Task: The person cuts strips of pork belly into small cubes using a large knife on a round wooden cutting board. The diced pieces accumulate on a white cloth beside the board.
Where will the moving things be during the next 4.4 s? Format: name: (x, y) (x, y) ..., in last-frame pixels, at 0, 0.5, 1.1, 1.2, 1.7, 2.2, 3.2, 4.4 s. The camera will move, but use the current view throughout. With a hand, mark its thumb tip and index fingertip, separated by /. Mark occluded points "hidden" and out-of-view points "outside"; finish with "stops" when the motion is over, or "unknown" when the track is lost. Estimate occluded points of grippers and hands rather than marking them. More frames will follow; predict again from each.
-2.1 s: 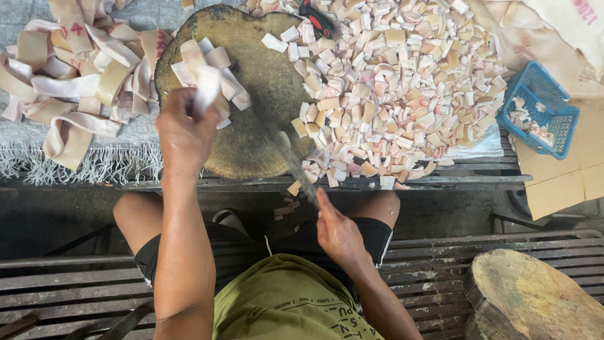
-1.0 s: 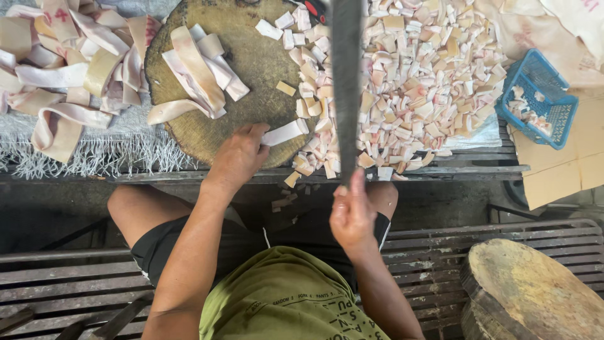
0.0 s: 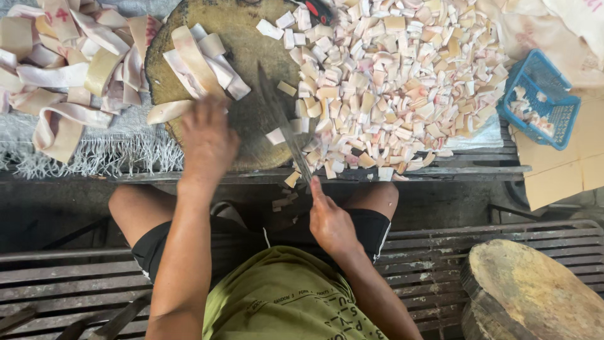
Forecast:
large knife with wooden handle: (288, 137) (291, 140) (338, 105) (359, 100) (328, 105) (297, 123) (295, 141) (320, 117)
curved pale pork strip: (172, 110) (194, 114) (279, 132) (281, 133) (271, 141) (279, 138) hidden hidden
tan-skinned pork strip: (196, 66) (196, 66) (196, 66) (196, 66) (196, 66) (196, 66) (191, 66) (281, 140)
left hand: (228, 133)/(222, 102) (197, 120)/(190, 118) (266, 149)/(270, 135) (267, 152)/(270, 135) (253, 157)/(249, 136) (268, 152)/(264, 138) (231, 95)/(203, 84) (259, 150)/(257, 129)
right hand: (316, 207)/(320, 176) (325, 203)/(325, 174) (349, 189)/(358, 161) (359, 191)/(371, 171) (338, 201)/(350, 173) (322, 203)/(328, 175) (326, 207)/(327, 179) (338, 178)/(342, 152)

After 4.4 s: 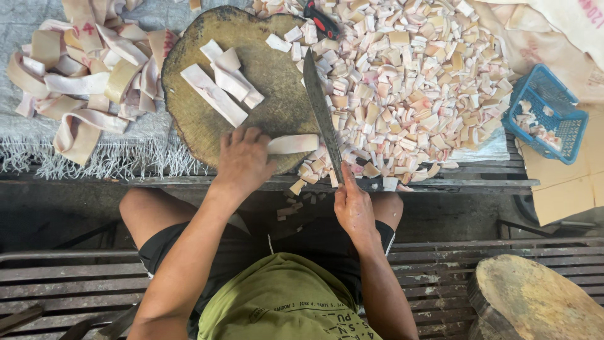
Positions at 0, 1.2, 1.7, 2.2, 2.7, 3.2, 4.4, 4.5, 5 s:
large knife with wooden handle: (326, 127) (377, 113) (360, 111) (324, 120) (299, 141) (301, 140) (312, 147) (291, 160) (320, 129)
wide flat white pork strip: (214, 95) (214, 95) (214, 95) (214, 95) (214, 95) (214, 95) (209, 97) (212, 97) (224, 111)
left hand: (265, 158)/(264, 139) (258, 166)/(283, 157) (271, 164)/(291, 146) (241, 171)/(258, 152) (251, 167)/(265, 157) (257, 159)/(273, 148) (218, 109)/(229, 80) (218, 107)/(222, 79) (233, 121)/(218, 92)
right hand: (342, 188)/(347, 162) (365, 199)/(381, 182) (352, 205)/(367, 180) (335, 205)/(344, 183) (324, 212)/(327, 182) (325, 211)/(328, 182) (336, 225)/(343, 197) (331, 234)/(332, 204) (342, 192)/(346, 168)

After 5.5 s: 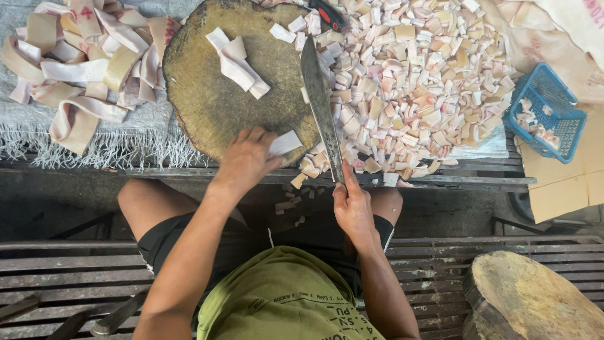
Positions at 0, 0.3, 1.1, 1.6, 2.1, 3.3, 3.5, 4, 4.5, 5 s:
large knife with wooden handle: (324, 118) (345, 105) (353, 110) (355, 107) (320, 115) (318, 131) (317, 127) (320, 126) (321, 127) (303, 133)
twisted white and tan pork strip: (235, 64) (235, 64) (235, 64) (235, 64) (235, 64) (236, 58) (234, 62) (264, 111) (277, 136) (283, 144)
left hand: (280, 163)/(273, 138) (247, 171)/(246, 149) (255, 173)/(263, 154) (261, 162)/(268, 152) (264, 158)/(274, 147) (237, 80)/(249, 63) (234, 82)/(236, 74) (253, 100)/(239, 84) (264, 147)/(263, 129) (273, 154)/(269, 143)
right hand: (339, 186)/(347, 160) (347, 204)/(359, 179) (355, 205)/(367, 180) (350, 205)/(366, 182) (332, 203)/(343, 181) (340, 199)/(346, 172) (339, 194)/(345, 167) (338, 193)/(345, 165) (334, 192)/(343, 165) (326, 204)/(328, 173)

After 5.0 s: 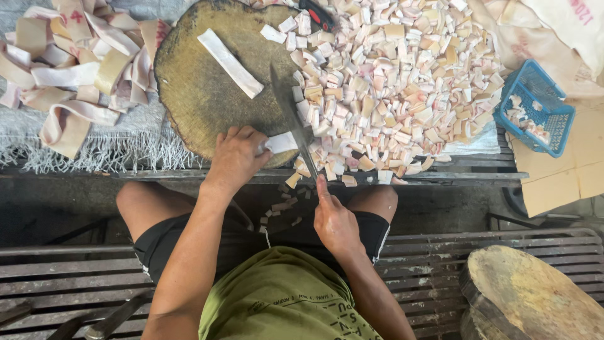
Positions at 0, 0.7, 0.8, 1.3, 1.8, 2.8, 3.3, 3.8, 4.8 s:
large knife with wooden handle: (296, 132) (332, 112) (339, 104) (302, 121) (276, 140) (283, 147) (304, 130) (295, 118) (278, 131)
long straight white pork strip: (230, 63) (230, 63) (230, 63) (230, 63) (230, 63) (235, 65) (251, 115) (262, 148) (258, 147)
left hand: (268, 154)/(263, 143) (246, 169)/(245, 152) (246, 169)/(245, 153) (253, 165)/(252, 152) (257, 163)/(257, 150) (215, 69)/(227, 37) (253, 126)/(245, 110) (249, 170)/(242, 147) (248, 163)/(239, 153)
right hand: (321, 203)/(323, 172) (342, 201)/(354, 176) (338, 202)/(355, 182) (324, 205)/(331, 178) (314, 212)/(311, 182) (323, 214)/(323, 185) (329, 199)/(332, 169) (321, 199)/(321, 181) (316, 203)/(316, 176)

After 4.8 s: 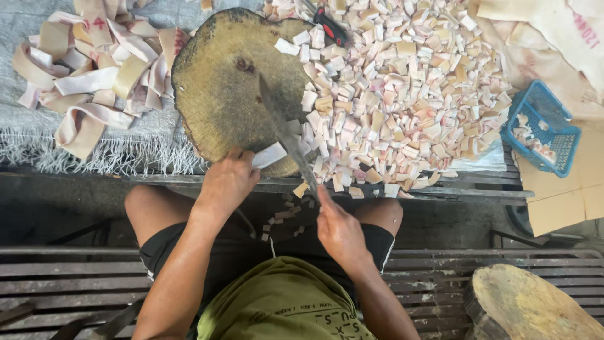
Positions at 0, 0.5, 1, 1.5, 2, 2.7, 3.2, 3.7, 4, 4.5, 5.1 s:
large knife with wooden handle: (289, 142) (298, 133) (310, 126) (293, 136) (306, 94) (244, 75) stops
heap of diced pork: (404, 97) (404, 97) (404, 97) (404, 97) (404, 97) (401, 96) (402, 83) (399, 73) (398, 77) (397, 76) (402, 81)
sharpening steel with red and black handle: (329, 26) (329, 26) (329, 26) (329, 26) (329, 26) (329, 26) (329, 26) (327, 7) (320, 10) (326, 10) (326, 10)
left hand: (256, 171)/(248, 161) (261, 164)/(254, 158) (270, 167)/(256, 151) (250, 164)/(242, 152) (272, 160)/(266, 142) (324, 169)/(327, 129) (361, 124)/(343, 75) (347, 95)/(321, 32) (331, 93)/(319, 44) (318, 81)/(326, 55) (167, 82)/(134, 54)
right hand: (322, 214)/(323, 187) (327, 216)/(331, 186) (333, 216)/(341, 190) (329, 222)/(333, 195) (320, 163)/(325, 136) (311, 169)/(343, 150) (339, 127)/(369, 108) (337, 70)/(351, 48) (337, 86)/(348, 79) (370, 74)/(367, 81) (181, 61)/(185, 37)

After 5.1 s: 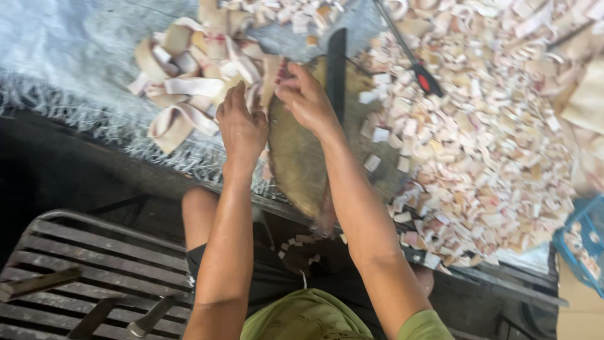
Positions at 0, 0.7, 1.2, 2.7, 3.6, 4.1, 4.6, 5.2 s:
large knife with wooden handle: (334, 113) (334, 113) (334, 113) (382, 165) (390, 181) (462, 204) (438, 187) (387, 189)
bunch of pale pork strips: (247, 85) (239, 77) (257, 77) (308, 119) stops
cream-skinned pork strip: hidden hidden hidden (308, 139) (349, 187) (352, 191) stops
left hand: (259, 103)/(241, 72) (227, 62)/(215, 64) (258, 79)/(244, 70) (307, 160)/(296, 144) (333, 195)/(337, 188) (332, 201)/(338, 190) (341, 200)/(348, 187) (345, 202)/(353, 178)
right hand: (276, 87)/(284, 64) (234, 54)/(246, 60) (277, 71)/(283, 59) (384, 237)/(397, 219) (381, 237)/(393, 229) (400, 267)/(426, 258) (385, 261)/(410, 245) (375, 256)/(392, 233)

